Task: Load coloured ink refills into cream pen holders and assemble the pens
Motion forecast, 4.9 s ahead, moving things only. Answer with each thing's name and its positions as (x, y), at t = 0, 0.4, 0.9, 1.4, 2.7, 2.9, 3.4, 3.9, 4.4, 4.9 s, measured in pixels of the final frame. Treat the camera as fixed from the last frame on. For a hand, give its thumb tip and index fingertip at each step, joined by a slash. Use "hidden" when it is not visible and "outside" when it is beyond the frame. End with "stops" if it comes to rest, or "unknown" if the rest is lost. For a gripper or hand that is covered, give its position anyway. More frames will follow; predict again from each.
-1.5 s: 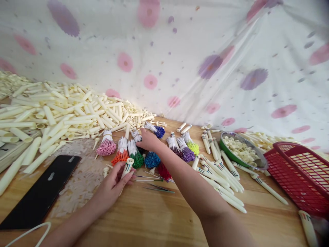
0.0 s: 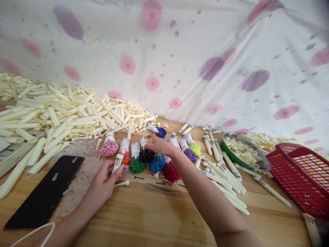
cream slotted pen holder: (117, 165) (110, 162) (112, 163) (116, 164) (129, 171) (132, 167) (150, 169) (147, 167) (147, 159) (149, 162)
bundle of black refills: (146, 152) (143, 150) (139, 148) stops
bundle of dark blue refills: (158, 131) (158, 131) (158, 131) (158, 131) (158, 159) (161, 160) (159, 158) (158, 157) (156, 152) (159, 152)
bundle of light blue refills: (157, 162) (157, 162) (157, 161) (155, 159) (150, 152) stops
bundle of red refills: (170, 170) (170, 170) (170, 170) (172, 176) (175, 155) stops
left hand: (125, 165)/(121, 165) (118, 162)/(114, 160) (121, 164)/(116, 162) (124, 166)/(119, 163) (135, 173)/(129, 172) (141, 170)/(137, 169) (158, 169)/(156, 168) (154, 167)/(153, 165) (154, 159)/(153, 158) (157, 161)/(155, 161)

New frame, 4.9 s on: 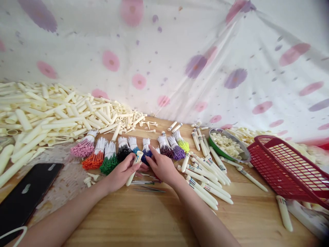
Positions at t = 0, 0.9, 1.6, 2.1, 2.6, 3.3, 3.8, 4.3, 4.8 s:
cream slotted pen holder: (135, 163) (134, 165) (140, 181) (140, 180) (139, 182) (141, 187) (143, 195) stops
blue-tipped refill: hidden hidden (163, 162) (153, 170) (147, 174) hidden hidden hidden hidden
left hand: (143, 162)/(142, 162) (143, 163)/(141, 164) (144, 185)/(146, 180) (143, 185)/(146, 178) (142, 188)/(145, 180) (144, 193)/(149, 189) (145, 201)/(150, 200) (145, 200)/(148, 203) (144, 200)/(148, 200)
right hand: (146, 156)/(147, 147) (154, 171)/(148, 169) (179, 150)/(178, 155) (158, 159)/(158, 166) (146, 173)/(149, 180) (152, 180)/(147, 185) (154, 189)/(149, 194) (153, 190)/(148, 195) (151, 191)/(149, 199)

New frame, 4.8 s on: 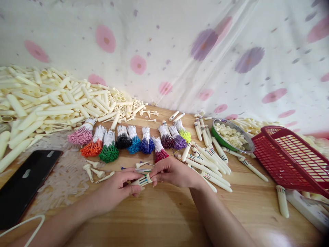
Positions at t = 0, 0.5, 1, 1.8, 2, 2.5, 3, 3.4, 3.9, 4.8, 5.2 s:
cream slotted pen holder: (142, 181) (140, 178) (135, 168) (137, 167) (136, 165) (139, 173) (141, 177) (142, 175) (141, 176) (135, 181) (137, 186)
teal tweezers: (153, 178) (153, 178) (153, 178) (153, 178) (153, 178) (153, 178) (153, 178) hidden hidden (163, 168) (158, 180)
red-tipped refill: hidden hidden hidden (161, 151) (164, 155) (167, 174) (158, 176) (151, 172) hidden hidden hidden
left hand: (143, 187)/(147, 187) (140, 182)/(145, 175) (136, 172)/(138, 165) (137, 172)/(141, 166) (136, 171)/(139, 164) (133, 176)/(142, 168) (135, 180)/(147, 170) (138, 178)/(147, 168) (137, 180)/(145, 168) (133, 186)/(136, 178) (135, 189)/(145, 184)
right hand: (150, 179)/(147, 186) (153, 183)/(146, 180) (166, 152)/(169, 155) (163, 160)/(168, 165) (168, 161)/(175, 167) (181, 172)/(187, 177) (167, 172)/(173, 176) (152, 166)/(151, 173) (153, 175)/(147, 174) (167, 169)/(165, 168) (166, 179)/(161, 180)

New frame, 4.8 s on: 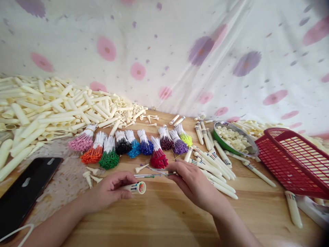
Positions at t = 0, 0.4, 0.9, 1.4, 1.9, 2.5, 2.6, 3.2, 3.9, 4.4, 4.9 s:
cream slotted pen holder: (135, 188) (137, 195) (139, 196) (139, 196) (140, 188) (140, 185) (140, 181) (135, 174) (135, 174) (135, 174) (137, 176)
teal tweezers: (163, 175) (158, 188) (158, 189) (157, 189) (159, 186) (162, 183) (164, 179) (161, 179) stops
dark maroon-tipped refill: hidden hidden hidden hidden hidden hidden hidden hidden (170, 137) (169, 154) (162, 163)
left hand: (133, 194)/(136, 186) (136, 198)/(146, 192) (136, 196)/(146, 197) (136, 196)/(146, 198) (138, 193)/(146, 182) (137, 188)/(142, 178) (136, 186)/(141, 175) (136, 179)/(138, 171) (136, 178)/(138, 171) (136, 179)/(138, 170) (136, 180)/(142, 171)
right hand: (169, 175)/(166, 174) (167, 186)/(162, 187) (168, 186)/(163, 188) (166, 187)/(162, 190) (166, 186)/(164, 191) (169, 181)/(168, 183) (170, 178)/(171, 180) (170, 151)/(173, 144) (172, 142)/(170, 141) (179, 151)/(174, 151) (183, 153)/(178, 156)

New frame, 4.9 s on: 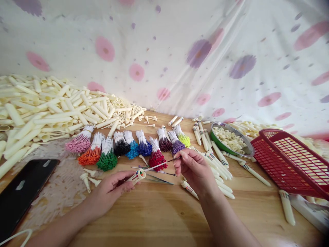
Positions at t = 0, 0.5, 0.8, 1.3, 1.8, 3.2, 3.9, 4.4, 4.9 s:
cream slotted pen holder: (135, 178) (138, 182) (139, 181) (139, 183) (140, 183) (139, 179) stops
dark maroon-tipped refill: (161, 165) (153, 171) (154, 170) (155, 171) (155, 171) (147, 175) hidden hidden hidden
left hand: (134, 181)/(140, 173) (136, 185)/(144, 182) (136, 185)/(146, 182) (137, 188)/(146, 189) (137, 188)/(147, 184) (131, 185)/(143, 172) (134, 188)/(144, 173) (134, 189)/(145, 175) (131, 187)/(143, 173)
right hand: (182, 154)/(177, 157) (170, 159)/(164, 163) (170, 157)/(165, 162) (171, 155)/(166, 161) (170, 156)/(166, 161) (149, 176)/(144, 179) (150, 179)/(146, 182) (150, 181)/(147, 182) (154, 173)/(151, 175)

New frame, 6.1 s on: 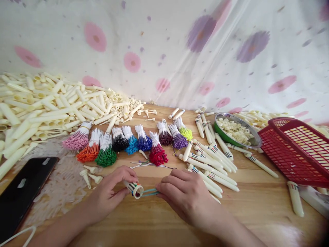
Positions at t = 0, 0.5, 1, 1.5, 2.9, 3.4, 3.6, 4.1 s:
cream slotted pen holder: (134, 189) (136, 188) (140, 188) (139, 182) (136, 176) stops
bundle of purple refills: (178, 138) (178, 138) (178, 138) (178, 138) (177, 139) (175, 162) (175, 160) (179, 143)
teal tweezers: (152, 192) (154, 191) (156, 189) (163, 180) stops
assembled cream pen: (205, 188) (205, 188) (205, 188) (205, 188) (205, 188) (199, 217) (201, 228) (201, 220)
assembled cream pen: hidden hidden hidden hidden (200, 181) (199, 203) (200, 211) (200, 208)
left hand: (127, 185)/(135, 183) (131, 187)/(139, 183) (133, 191)/(147, 179) (133, 187)/(143, 173) (133, 181)/(140, 169) stops
right hand: (162, 190)/(159, 195) (162, 191)/(163, 196) (165, 191)/(163, 194) (168, 178)/(169, 179) (183, 144)/(178, 143) (179, 162)/(175, 161) (179, 169)/(172, 169) (178, 162)/(174, 164)

